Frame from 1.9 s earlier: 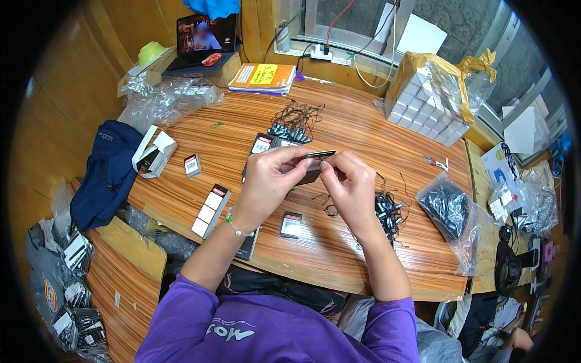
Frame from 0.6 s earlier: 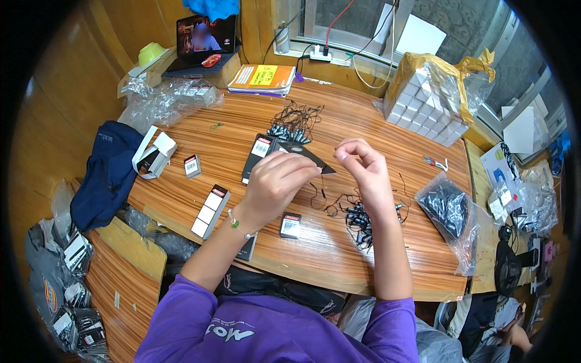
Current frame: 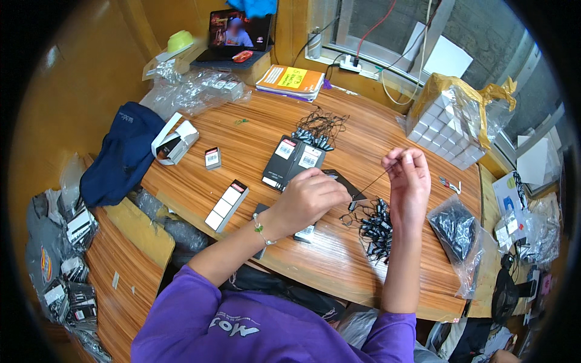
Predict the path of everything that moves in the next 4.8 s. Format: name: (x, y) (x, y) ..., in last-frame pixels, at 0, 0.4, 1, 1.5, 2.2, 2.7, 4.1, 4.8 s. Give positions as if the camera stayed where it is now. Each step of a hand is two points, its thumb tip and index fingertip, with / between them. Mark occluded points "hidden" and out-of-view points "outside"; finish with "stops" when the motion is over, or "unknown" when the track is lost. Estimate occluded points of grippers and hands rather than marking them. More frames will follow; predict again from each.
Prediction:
black hang tag: (345, 187) (378, 194) (363, 200) (350, 205) (356, 202) (340, 193) (352, 198) (349, 205)
black string with plastic seal: (366, 189) (388, 184) (369, 191) hidden hidden (385, 170) (382, 170) (367, 174)
long white label tag: (226, 205) (226, 204) (255, 179) (339, 190) (352, 176) (359, 179) hidden hidden
left hand: (341, 203)/(345, 200) (237, 193)/(243, 174) (258, 166)/(260, 153) (346, 176)/(344, 165) (352, 183)/(354, 173) (345, 179)/(351, 173) (354, 184)/(353, 176) (350, 174)/(346, 169)
right hand: (409, 153)/(405, 154) (426, 156)/(419, 152) (379, 172)/(383, 156) (360, 174)/(366, 168) (365, 171)/(371, 162) (407, 152)/(401, 152) (423, 161)/(415, 157) (370, 174)/(372, 162)

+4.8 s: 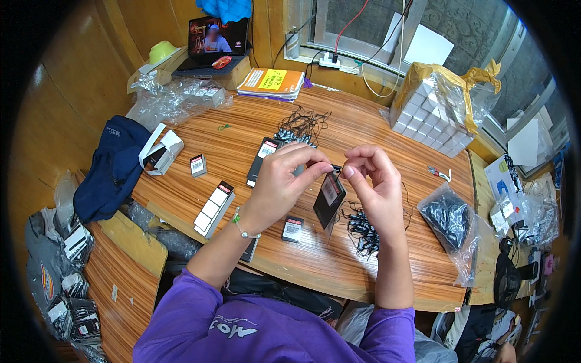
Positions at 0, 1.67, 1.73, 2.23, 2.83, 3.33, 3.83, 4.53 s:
black hang tag: (329, 201) (335, 199) (333, 199) (273, 170) (267, 165) (267, 167) (264, 162) (264, 162)
small barcode tag: (330, 190) (332, 194) (329, 193) (275, 154) (269, 149) stops
black string with plastic seal: (337, 169) (352, 154) (346, 154) (295, 120) (292, 108) (298, 120) (291, 131) hidden
left hand: (327, 171)/(323, 166) (338, 202)/(333, 163) (335, 201)/(331, 160) (281, 159)/(284, 138) (272, 156)/(273, 137) (274, 162)/(269, 141) (261, 164)/(254, 137) (287, 225)/(289, 203)
right hand: (348, 169)/(349, 156) (357, 161)/(343, 172) (354, 161)/(340, 170) (314, 101)/(307, 107) (316, 71)/(311, 76) (319, 93)/(314, 98) (328, 110)/(324, 112) (360, 201)/(359, 198)

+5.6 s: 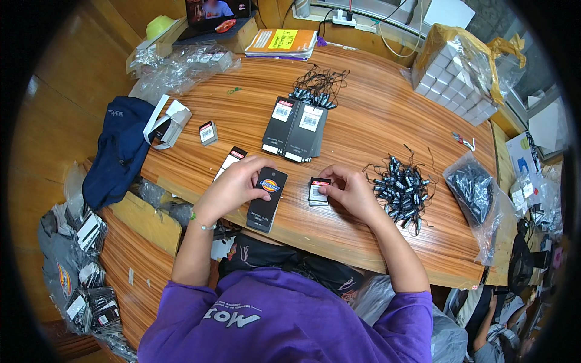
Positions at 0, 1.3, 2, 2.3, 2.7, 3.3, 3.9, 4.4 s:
black hang tag: (266, 199) (324, 201) (327, 208) (358, 189) (350, 181) (339, 184) (327, 134) (332, 128)
small barcode tag: (319, 190) (324, 191) (327, 198) (362, 178) (349, 167) (339, 173) (329, 125) (331, 122)
black string with plastic seal: hidden (410, 180) (422, 162) (395, 152) (367, 142) (365, 130) (393, 135) (341, 147)
left hand: (267, 198)/(273, 171) (316, 189)/(321, 170) (321, 197)/(327, 179) (353, 177)/(364, 157) (346, 165)/(352, 143) (337, 170)/(342, 153) (322, 128)/(326, 110) (324, 125)/(325, 102)
right hand: (321, 190)/(322, 180) (411, 181)/(416, 180) (420, 164)/(423, 167) (404, 151)/(399, 142) (375, 136)/(370, 132) (425, 104)/(411, 96) (393, 102)/(386, 91) (353, 124)/(357, 108)

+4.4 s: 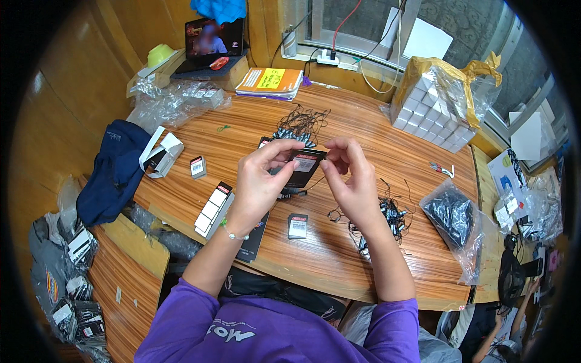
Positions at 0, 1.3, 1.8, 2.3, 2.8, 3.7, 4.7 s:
black hang tag: (302, 169) (308, 171) (290, 135) (312, 189) (352, 172) (312, 198) (331, 202)
small barcode tag: (304, 162) (314, 162) (316, 172) (317, 182) (316, 188) (315, 200) (334, 200)
black string with plastic seal: (313, 185) (319, 191) (302, 190) (337, 165) (381, 155) (327, 186) (326, 182)
long white label tag: (213, 209) (213, 209) (213, 209) (213, 209) (213, 208) (306, 180) (292, 146)
left hand: (299, 165)/(300, 144) (312, 172)/(317, 155) (303, 170)/(316, 166) (308, 182)/(312, 155) (219, 203)/(226, 178) (314, 172)/(313, 156) (307, 166)/(322, 159)
right hand: (324, 163)/(328, 149) (327, 164)/(326, 140) (326, 155)/(321, 154) (384, 135)/(380, 133) (404, 137)/(405, 117) (331, 164)/(340, 151) (335, 155)/(327, 150)

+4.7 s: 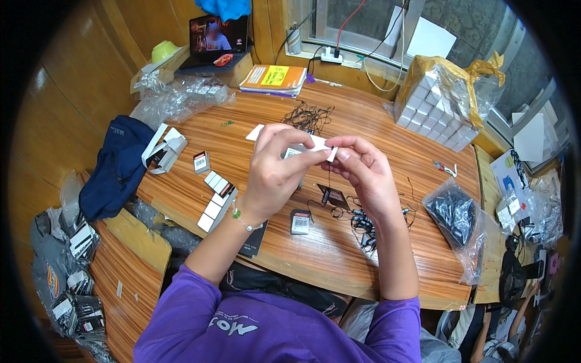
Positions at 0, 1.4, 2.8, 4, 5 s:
black hang tag: (333, 197) (351, 190) (322, 205) (294, 192) (286, 163)
small barcode tag: (336, 195) hidden hidden (298, 177) (289, 150)
black string with plastic seal: (329, 177) (355, 174) (321, 174) (336, 150) (310, 127)
long white label tag: (295, 140) (348, 190) (323, 205) (267, 213) hidden
left hand: (310, 161)/(325, 154) (343, 193)/(339, 178) (316, 180)/(321, 168) (301, 180)/(311, 159) (259, 173)/(254, 149)
right hand: (337, 150)/(330, 146) (398, 137)/(391, 133) (325, 171)/(326, 168) (385, 109)/(375, 118) (324, 95)/(317, 101)

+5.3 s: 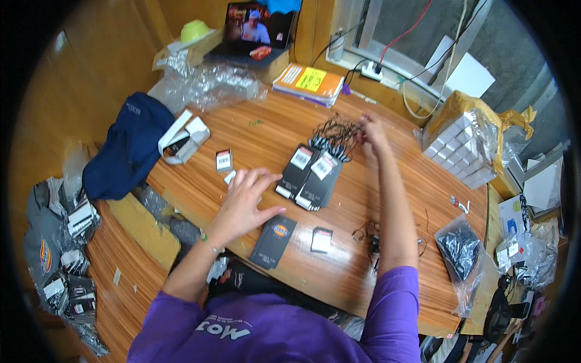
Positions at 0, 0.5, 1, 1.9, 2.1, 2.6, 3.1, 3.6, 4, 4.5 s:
black hang tag: (274, 240) (274, 240) (272, 239) (330, 236) (327, 232) (364, 246) (368, 228) (358, 246) (355, 196) (355, 194)
small barcode tag: (321, 240) (321, 240) (321, 237) (331, 232) (327, 228) (367, 246) (372, 225) (363, 244) (359, 195) (358, 190)
black string with plastic seal: hidden hidden hidden hidden (417, 240) (429, 193) (389, 183) (395, 211) (406, 215) (370, 197)
left hand: (282, 210)/(280, 181) (277, 244)/(285, 214) (278, 226)/(282, 214) (325, 224)/(327, 210) (323, 219)/(325, 205) (362, 240)/(368, 236) (372, 220)/(374, 216) (366, 236)/(368, 232) (352, 191)/(356, 185) (352, 186)/(353, 178)
right hand: (363, 117)/(360, 117) (324, 242)/(328, 222) (319, 237)/(319, 223) (428, 237)/(427, 230) (419, 246)/(422, 239) (428, 196)/(432, 184) (389, 183)/(393, 175) (443, 176)/(444, 169) (421, 184)/(418, 183) (370, 200)/(373, 200)

